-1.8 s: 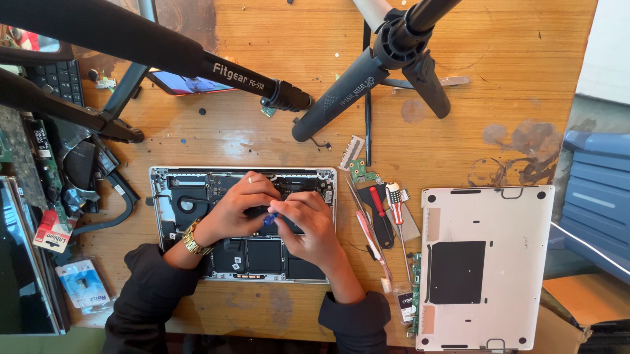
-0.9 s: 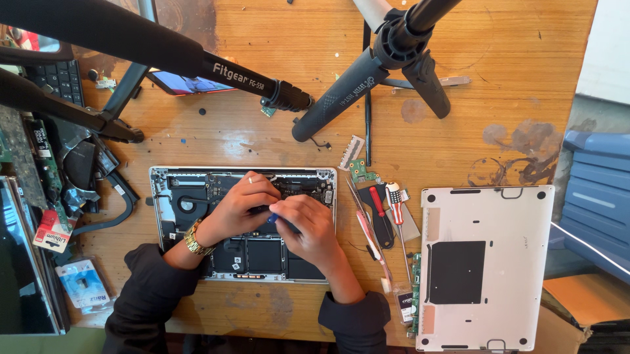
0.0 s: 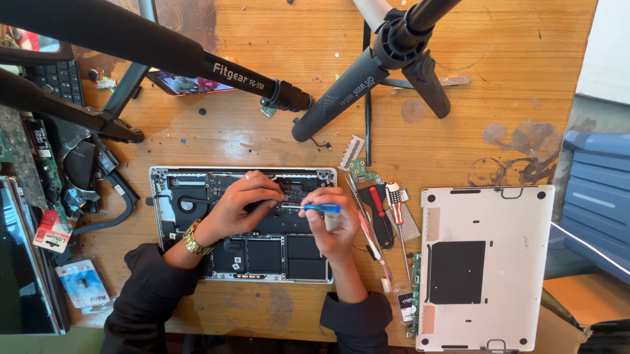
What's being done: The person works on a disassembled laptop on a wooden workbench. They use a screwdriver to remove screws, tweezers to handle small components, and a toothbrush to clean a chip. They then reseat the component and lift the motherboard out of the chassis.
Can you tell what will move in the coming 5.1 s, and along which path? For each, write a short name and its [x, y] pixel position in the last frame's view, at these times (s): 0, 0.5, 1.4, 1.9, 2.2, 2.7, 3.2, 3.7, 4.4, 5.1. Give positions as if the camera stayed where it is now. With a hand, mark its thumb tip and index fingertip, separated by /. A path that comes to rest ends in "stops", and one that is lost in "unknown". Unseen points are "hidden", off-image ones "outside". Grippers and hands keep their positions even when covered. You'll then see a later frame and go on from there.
small blue-handled screwdriver: [311, 207] [312, 187] [299, 169] [303, 155] stops
left hand: [274, 204]/[281, 199] [277, 205]/[283, 199] [277, 205]/[284, 199] [237, 174]/[239, 171] [229, 172]/[230, 169] [270, 195]/[262, 165] [276, 205]/[274, 161] stops
right hand: [308, 210]/[314, 201] [322, 195]/[332, 192] [309, 179]/[309, 176] [311, 161]/[310, 158] [311, 161]/[310, 156] [286, 216]/[290, 200] stops

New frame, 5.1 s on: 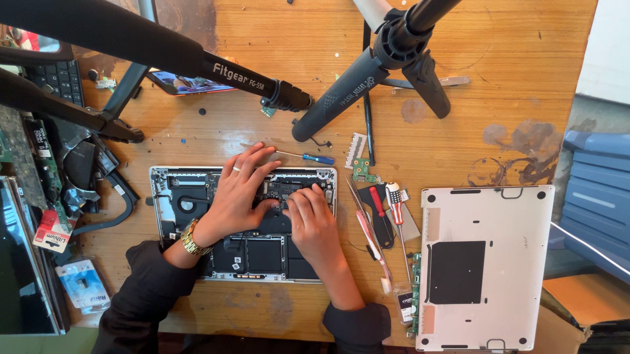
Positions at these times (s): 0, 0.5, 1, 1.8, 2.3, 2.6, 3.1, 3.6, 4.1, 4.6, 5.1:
left hand: [277, 205]/[277, 164] [278, 206]/[277, 162] [277, 205]/[277, 164] [263, 190]/[265, 180] [281, 218]/[281, 200] [280, 213]/[282, 199] stops
right hand: [283, 212]/[290, 200] [282, 211]/[289, 199] [282, 213]/[287, 202] [282, 211]/[290, 199] [282, 212]/[291, 200] [281, 211]/[290, 199] [288, 209]/[295, 198] [283, 211]/[290, 199] [384, 228]/[388, 225] [416, 252]/[421, 252] [377, 247]/[385, 246]

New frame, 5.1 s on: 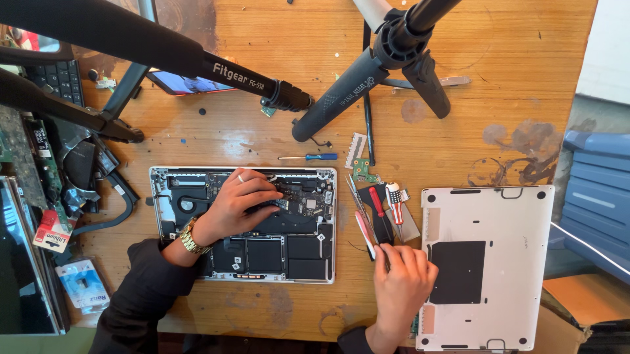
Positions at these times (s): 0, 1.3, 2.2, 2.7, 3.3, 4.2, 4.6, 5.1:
small rectangular circuit card: [281, 204] [282, 208] [293, 209] stops
thin metal pry tool: [372, 234] [362, 294] [323, 258] [319, 251] [316, 251] [314, 255] stops
left hand: [277, 211]/[280, 196] [277, 215]/[282, 201] [289, 217]/[289, 206] [290, 218]/[287, 208] [292, 218]/[290, 206] stops
right hand: [378, 248]/[386, 247] [355, 292]/[352, 276] [314, 243]/[322, 244] [308, 239]/[319, 242] [307, 240]/[317, 245] [308, 242]/[316, 251] stops

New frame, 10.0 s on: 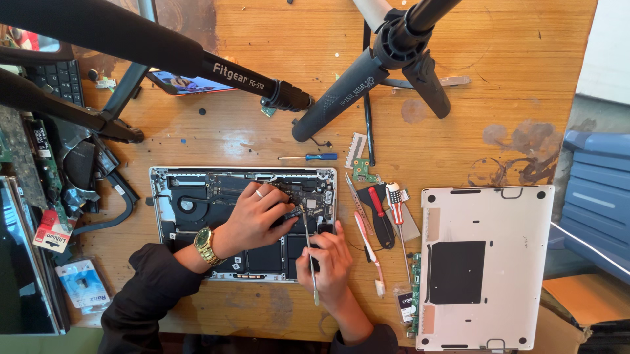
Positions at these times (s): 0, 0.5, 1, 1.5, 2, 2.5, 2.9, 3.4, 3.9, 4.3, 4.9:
small rectangular circuit card: [293, 213] [293, 213] [293, 213] [293, 213] [295, 209] [283, 215] [251, 226] [266, 219] [258, 217] [257, 210] [259, 210]
thin metal pry tool: [311, 258] [311, 257] [310, 254] [310, 253] [307, 253] [306, 259] [293, 246] [288, 244] [286, 243] [283, 241] [274, 246]
left hand: [295, 220]/[288, 210] [295, 220]/[287, 210] [296, 220]/[288, 211] [295, 220]/[289, 209] [296, 218]/[286, 208] [286, 225]/[275, 217] [253, 234]/[241, 229] [268, 229]/[254, 225] [256, 224]/[247, 215] [252, 218]/[245, 208] [259, 222]/[251, 212]
right hand: [306, 248]/[311, 249] [305, 247]/[309, 247] [305, 244]/[308, 246] [302, 242]/[306, 244] [303, 242]/[306, 244] [300, 253]/[303, 250] [291, 252]/[290, 239] [286, 253]/[284, 233] [287, 253]/[284, 236] [283, 251]/[280, 232] [273, 253]/[270, 236]

